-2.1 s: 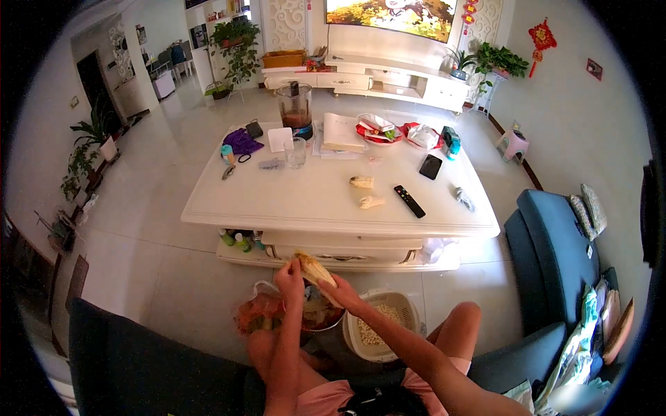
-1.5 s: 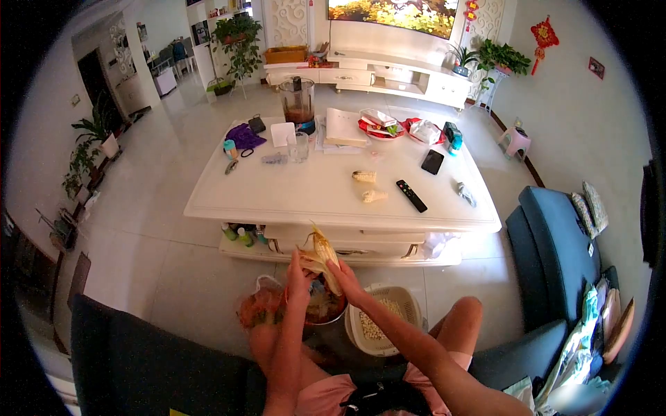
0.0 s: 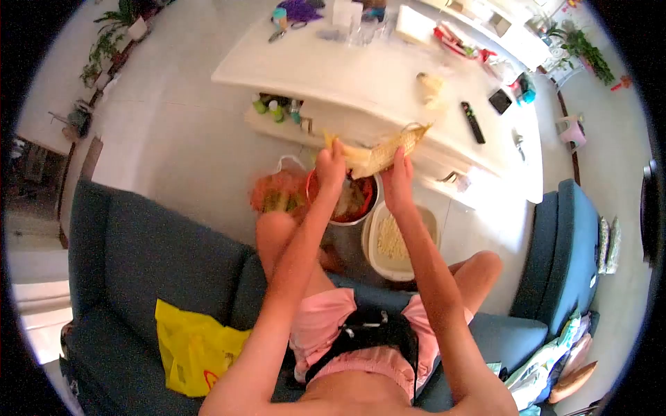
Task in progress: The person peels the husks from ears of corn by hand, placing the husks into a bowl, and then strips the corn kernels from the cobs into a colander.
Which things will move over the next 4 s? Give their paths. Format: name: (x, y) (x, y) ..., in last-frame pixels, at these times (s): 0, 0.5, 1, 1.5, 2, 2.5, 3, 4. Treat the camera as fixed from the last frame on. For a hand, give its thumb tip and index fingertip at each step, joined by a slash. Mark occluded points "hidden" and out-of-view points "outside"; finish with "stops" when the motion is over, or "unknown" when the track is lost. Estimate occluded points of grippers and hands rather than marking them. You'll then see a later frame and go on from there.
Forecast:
ear of corn: (393, 149) (402, 149) (414, 152) (397, 148) (390, 148) (404, 147) (387, 143) (386, 146)
yellow-green corn husk leaf: (350, 154) (345, 149) (347, 151) (371, 170) (333, 171) (325, 166) stops
left hand: (335, 142)/(338, 154) (322, 139)/(332, 149) (310, 145)/(332, 153) (366, 189)/(365, 152) (369, 184)/(360, 169) (366, 160)/(355, 173) (381, 184)/(377, 165) (375, 185)/(369, 183)
right hand: (404, 148)/(388, 142) (408, 149)/(402, 142) (415, 151)/(410, 147) (388, 153)/(388, 153) (391, 147)/(387, 142) (422, 140)/(409, 133) (375, 141)/(387, 132) (386, 121)/(388, 126)

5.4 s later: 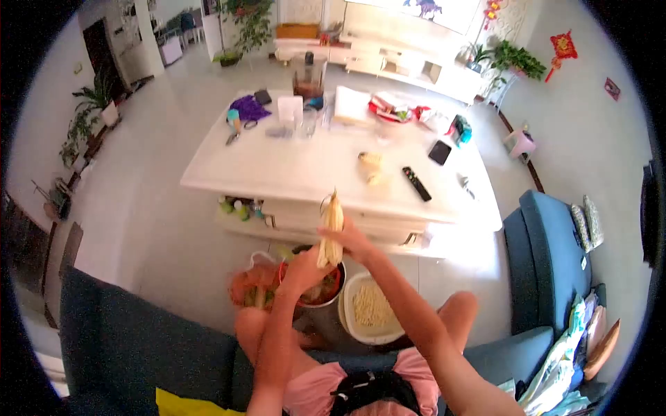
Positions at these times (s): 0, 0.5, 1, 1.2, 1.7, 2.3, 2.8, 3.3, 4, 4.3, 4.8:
ear of corn: (332, 231) (334, 240) (339, 250) (345, 257) (346, 264) (342, 270) (335, 272) (328, 266) (330, 266) (326, 266) (343, 246)
pale corn husk leaves: hidden (324, 258) (317, 254) (305, 252) (275, 247) (298, 290) (299, 274) (305, 285) (306, 284) (307, 283) (303, 277)
left hand: (336, 267)/(326, 251) (326, 261)/(323, 253) (312, 254)/(311, 254) (295, 245)/(296, 243) (267, 242)/(263, 245) (305, 262)/(307, 271) (300, 260)/(308, 268) (315, 256)/(320, 264) (320, 262)/(322, 263) (316, 268)/(317, 266) (304, 274)/(303, 273)
right hand: (320, 228)/(327, 211) (325, 237)/(324, 238) (336, 249)/(326, 248) (343, 255)/(328, 251) (348, 264)/(332, 263) (336, 269)/(332, 273) (328, 271)/(325, 275) (322, 266)/(318, 270) (326, 264)/(321, 263) (320, 265)/(316, 265) (336, 244)/(333, 243)

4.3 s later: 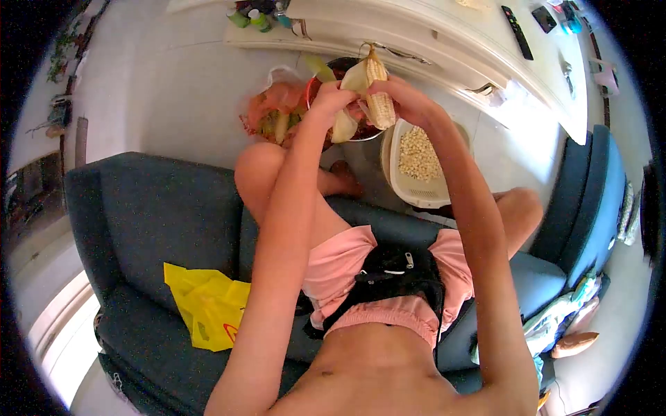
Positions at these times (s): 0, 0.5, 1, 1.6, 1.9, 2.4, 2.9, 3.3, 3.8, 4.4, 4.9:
ear of corn: (378, 90) (411, 68) (423, 55) (393, 80) (375, 93) (385, 86) (390, 81) (390, 77) (394, 78) (406, 74) (406, 71)
pale corn husk leaves: (347, 112) (342, 102) (343, 129) (348, 108) (348, 108) hidden hidden hidden hidden hidden hidden
left hand: (360, 91)/(361, 88) (342, 98)/(340, 95) (351, 104)/(349, 105) (350, 47)/(356, 54) (375, 70)/(372, 62) (371, 69)/(368, 71) (370, 70)/(364, 76) (385, 80)/(379, 82) (381, 81)/(374, 81) (380, 79)/(374, 84) (393, 76)/(383, 82)
right hand: (369, 88)/(362, 87) (401, 63)/(395, 61) (414, 49)/(406, 47) (383, 82)/(382, 70) (368, 105)/(361, 83) (370, 91)/(364, 75) (385, 67)/(380, 60) (389, 59)/(380, 60) (392, 59)/(386, 62) (412, 54)/(397, 58) (414, 52)/(395, 56)

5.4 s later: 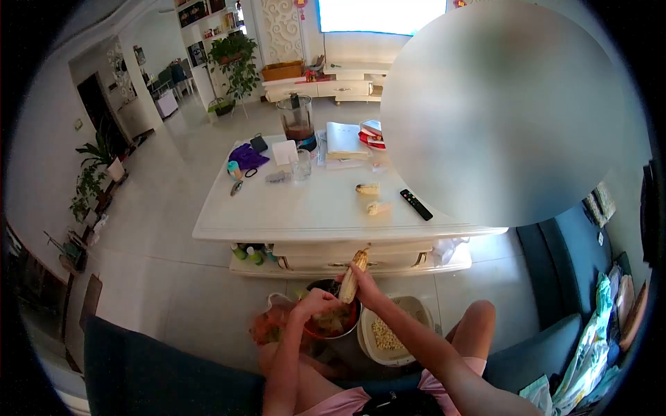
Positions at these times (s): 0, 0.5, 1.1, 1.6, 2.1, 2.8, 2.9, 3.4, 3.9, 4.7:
ear of corn: (353, 277) (353, 283) (354, 287) (350, 292) (358, 303) (380, 296) (378, 297) (361, 299) (356, 296) (360, 292)
thin corn husk strip: hidden hidden (343, 292) (341, 287) (320, 292) hidden hidden hidden hidden hidden
left hand: (342, 302)/(338, 306) (328, 296)/(322, 301) (329, 296)/(327, 292) (337, 292)/(331, 292) (308, 298)/(301, 296) (305, 300)/(303, 299) (315, 295)/(311, 293) (340, 281)/(336, 286) (332, 278)/(329, 283) (316, 286)/(307, 282)
right hand: (353, 263)/(345, 269) (355, 266)/(347, 273) (351, 274)/(342, 282) (348, 283)/(336, 287) (352, 301)/(349, 302) (369, 300)/(375, 297) (368, 301)/(372, 297) (351, 303)/(352, 299) (350, 297)/(349, 299) (355, 287)/(349, 288)

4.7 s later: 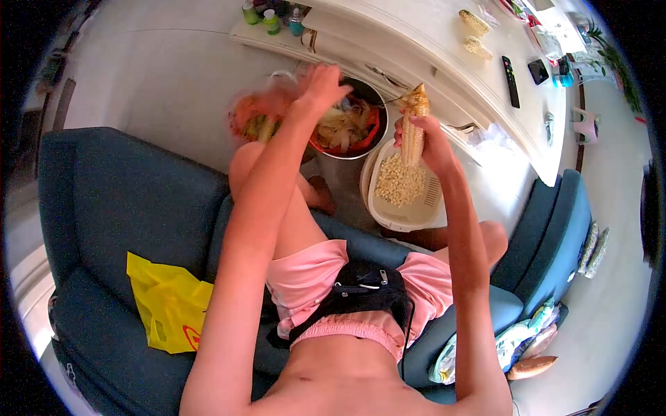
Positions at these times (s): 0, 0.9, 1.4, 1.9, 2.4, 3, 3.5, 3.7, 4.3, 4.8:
ear of corn: (414, 126) (391, 117) (393, 112) (421, 93) (467, 99) (424, 106) (415, 107) (411, 108) stops
left hand: (350, 84)/(338, 74) (381, 97)/(367, 102) (377, 86)/(370, 90) (368, 71)/(362, 76) (344, 95)/(337, 96) (343, 122)/(336, 110) (331, 121)/(334, 116) (331, 127)/(331, 121) (346, 104)/(344, 98) (341, 122)/(335, 112)
right hand: (415, 116)/(400, 111) (382, 123)/(384, 102) (398, 99)/(381, 105) (430, 87)/(418, 84) (477, 101)/(466, 90) (429, 107)/(427, 98) (421, 107)/(419, 98) (418, 107)/(414, 98) (423, 103)/(402, 98) (426, 103)/(396, 99)

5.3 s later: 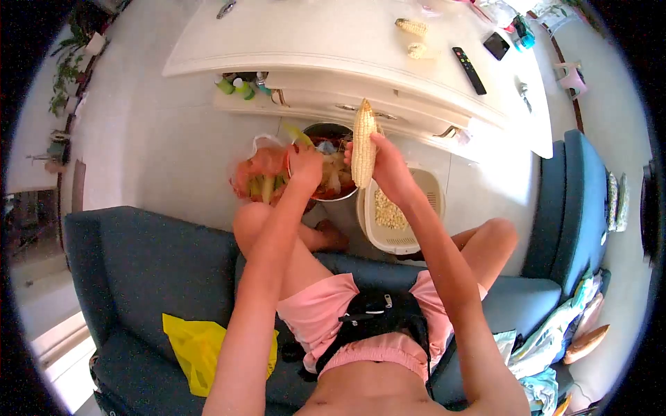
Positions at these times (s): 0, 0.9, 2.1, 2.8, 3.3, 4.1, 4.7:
ear of corn: (363, 145) (339, 145) (326, 135) (308, 125) (317, 133) (311, 154) (312, 145)
left hand: (314, 167)/(313, 158) (336, 133)/(342, 139) (304, 113)/(322, 121) (298, 113)/(308, 117) (293, 106)/(300, 120) (308, 116)/(300, 124) (298, 111)/(301, 123)
right hand: (377, 132)/(354, 139) (348, 136)/(349, 132) (335, 136)/(336, 140) (342, 123)/(334, 128) (333, 156)/(339, 155) (328, 139)/(323, 132) (319, 146)/(318, 148)

